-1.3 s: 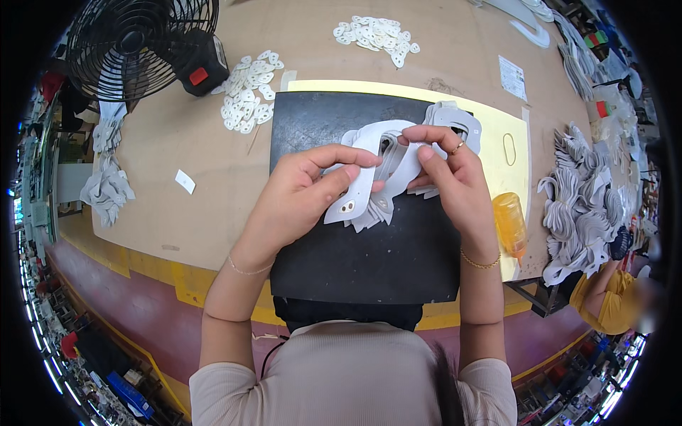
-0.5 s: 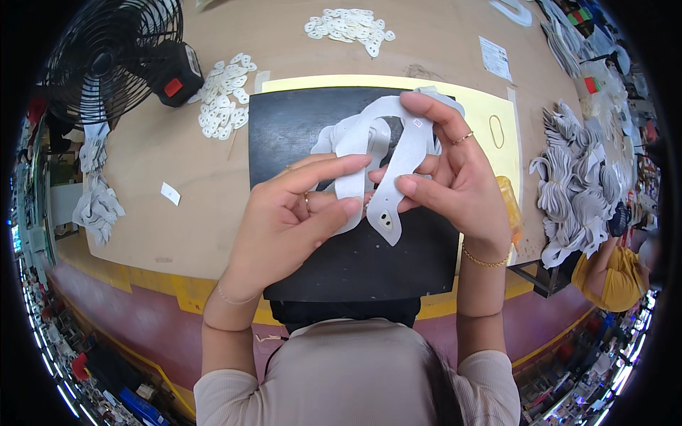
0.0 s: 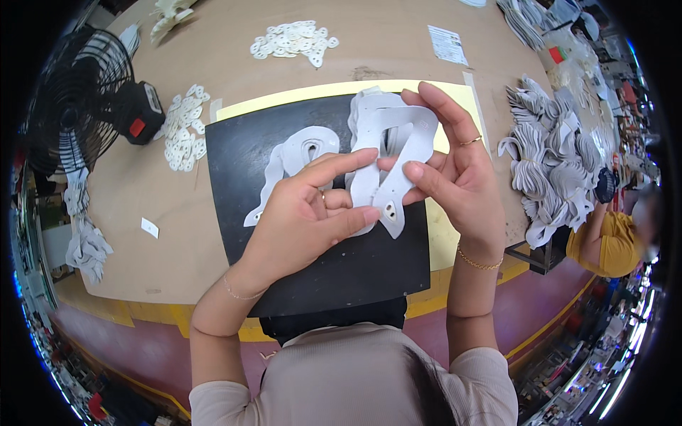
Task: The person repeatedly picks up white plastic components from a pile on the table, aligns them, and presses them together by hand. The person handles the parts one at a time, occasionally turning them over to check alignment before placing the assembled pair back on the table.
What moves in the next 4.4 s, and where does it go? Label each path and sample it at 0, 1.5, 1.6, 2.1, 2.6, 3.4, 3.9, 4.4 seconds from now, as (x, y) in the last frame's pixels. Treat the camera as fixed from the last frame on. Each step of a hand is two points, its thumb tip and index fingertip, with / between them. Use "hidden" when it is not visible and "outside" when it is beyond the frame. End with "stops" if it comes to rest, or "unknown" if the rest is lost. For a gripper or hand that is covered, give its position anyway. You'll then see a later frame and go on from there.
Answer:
white U-shaped eyelet piece: (389, 149) (365, 178) (366, 178) (362, 182) (362, 185) (366, 184) (350, 175) (350, 176)
left hand: (370, 215)/(373, 154) (350, 218)/(347, 213) (348, 218)/(345, 214) (346, 216)/(344, 208) (342, 222)/(343, 212) (346, 221)/(346, 213) (336, 214)/(336, 202) (338, 219)/(335, 206)
right hand: (410, 165)/(420, 91) (359, 210)/(378, 204) (357, 209)/(376, 205) (373, 200)/(378, 201) (368, 207)/(376, 205) (373, 211)/(381, 208) (362, 221)/(363, 206) (349, 232)/(353, 211)

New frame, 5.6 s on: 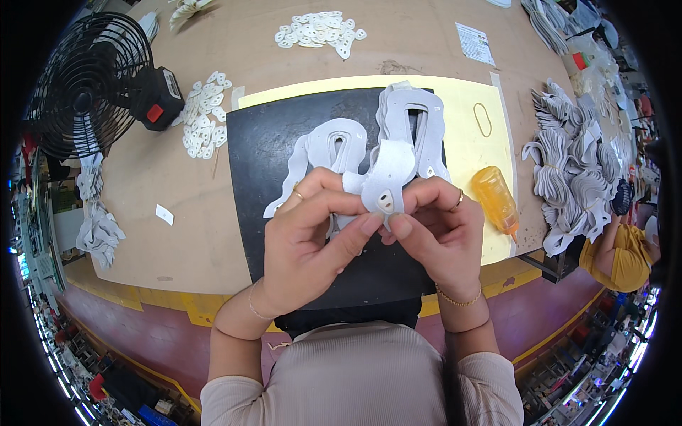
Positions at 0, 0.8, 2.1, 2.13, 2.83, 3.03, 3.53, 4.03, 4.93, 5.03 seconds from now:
white U-shaped eyelet piece: (384, 176) (382, 184) (415, 132) stops
white U-shaped eyelet piece: (337, 146) (337, 146) (337, 146) (337, 146) (337, 146) (337, 146) (337, 146) (325, 169) (295, 185) (299, 184)
stack of white U-shaped pieces: (325, 160) (325, 160) (325, 160) (325, 160) (325, 160) (325, 160) (322, 175) (324, 181) (300, 191) (300, 191)
left hand: (372, 225)/(375, 210) (371, 228)/(367, 216) (392, 138)/(393, 80) (387, 139)/(390, 82) (357, 127)/(356, 109) (273, 172)/(267, 167) (328, 176)/(309, 151) (331, 174)/(315, 147) (273, 219)/(269, 212) (279, 226)/(273, 213)
right hand: (387, 224)/(390, 210) (390, 220)/(390, 211) (438, 164)/(443, 118) (436, 167)/(443, 123) (447, 153)/(458, 132) (400, 184)/(406, 174) (350, 215)/(364, 191) (353, 216)/(367, 189) (373, 227)/(376, 203) (373, 228)/(378, 206)

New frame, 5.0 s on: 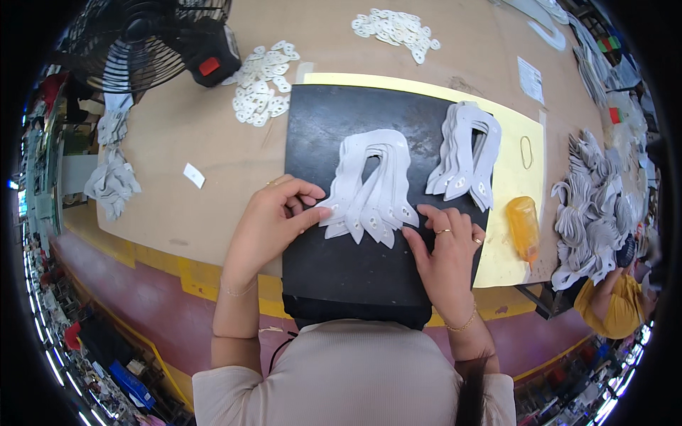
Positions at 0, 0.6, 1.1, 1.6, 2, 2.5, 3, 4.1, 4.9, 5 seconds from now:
white U-shaped eyelet piece: (370, 174) (370, 173) (372, 174) (381, 175) (398, 210) (398, 221) (414, 225) (434, 217) (541, 126) (520, 121)
left hand: (323, 212)/(318, 197) (332, 221)/(317, 206) (333, 217)/(329, 211) (370, 223)/(371, 214) (384, 232)/(380, 230) (392, 245)/(389, 240) (394, 251)/(392, 247) (397, 237)/(414, 204) (495, 141)/(515, 94) (489, 155)/(492, 110)
right hand: (413, 231)/(425, 211) (404, 230)/(412, 213) (404, 229)/(413, 213) (388, 240)/(400, 219) (414, 235)/(404, 232) (412, 248)/(418, 249) (420, 247)/(420, 243) (448, 247)/(449, 240) (556, 174)/(545, 172) (526, 175)/(516, 177)

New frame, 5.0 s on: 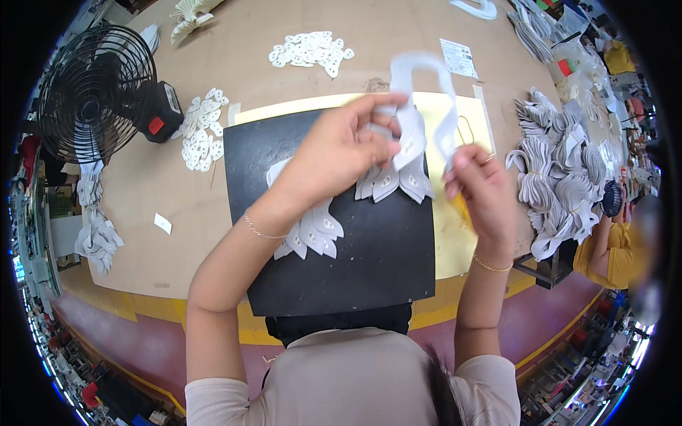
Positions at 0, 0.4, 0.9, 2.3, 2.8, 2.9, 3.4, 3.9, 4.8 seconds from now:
white U-shaped eyelet piece: (424, 104) (403, 146) (403, 147) (398, 143) stops
white U-shaped eyelet piece: (309, 226) (309, 226) (309, 226) (294, 197) (292, 199) (288, 200) (292, 211) (300, 214) (303, 218)
left hand: (403, 148)/(403, 103) (377, 184)/(382, 146) (382, 127)/(374, 114) (278, 244)/(269, 230) (280, 249)/(275, 234) (275, 247)/(272, 230) (286, 258)/(285, 241) (297, 271)/(301, 264) (295, 256)/(306, 251)
right hand: (458, 156)/(451, 161) (424, 185)/(423, 196) (434, 130)/(442, 114) (569, 385)/(576, 335) (549, 406)/(541, 366) (552, 394)/(543, 348) (309, 255)/(310, 250) (316, 256)/(322, 248) (323, 260)/(330, 253)

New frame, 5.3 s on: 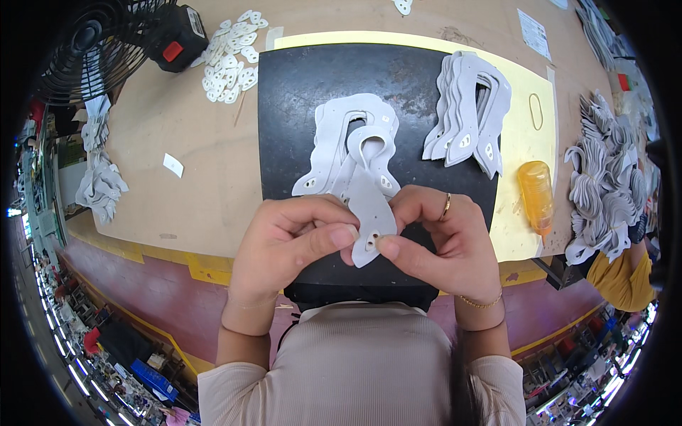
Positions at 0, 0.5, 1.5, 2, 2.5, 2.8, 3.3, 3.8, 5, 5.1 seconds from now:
left hand: (348, 235)/(354, 228) (351, 229)/(348, 216) (353, 231)/(350, 222) (360, 227)/(363, 223) (354, 237)/(366, 231) (357, 239)/(366, 232) (356, 229)/(362, 221) (357, 236)/(360, 223) (362, 246)/(370, 233) (363, 247)/(372, 235)
right hand: (383, 247)/(392, 239) (382, 237)/(392, 226) (385, 239)/(390, 231) (388, 234)/(395, 227) unknown

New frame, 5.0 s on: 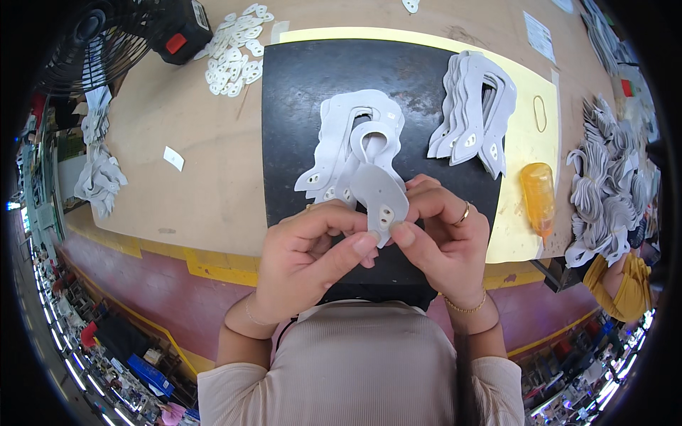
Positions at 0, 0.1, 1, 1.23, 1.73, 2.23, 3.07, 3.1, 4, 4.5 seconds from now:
white U-shaped eyelet piece: (377, 181) (376, 182) (377, 182) (378, 187) (378, 186) (380, 182) (384, 193) (384, 193) (388, 183) (399, 191)
left hand: (366, 244)/(373, 230) (367, 244)/(376, 233) (366, 222)/(364, 210) (373, 231)/(373, 225) (380, 224)/(374, 229) (381, 216)/(380, 215) (382, 234)/(381, 234) (383, 234)/(381, 234) (378, 231)/(380, 226) (388, 249)/(380, 250)
right hand: (388, 231)/(400, 225) (388, 232)/(400, 226) (392, 236)/(396, 224) (399, 227)/(399, 204) (396, 215)/(401, 205) (410, 206)/(403, 189) (407, 224)/(405, 220) (408, 225)/(405, 221) (407, 221)/(410, 215) (416, 214)/(410, 224)

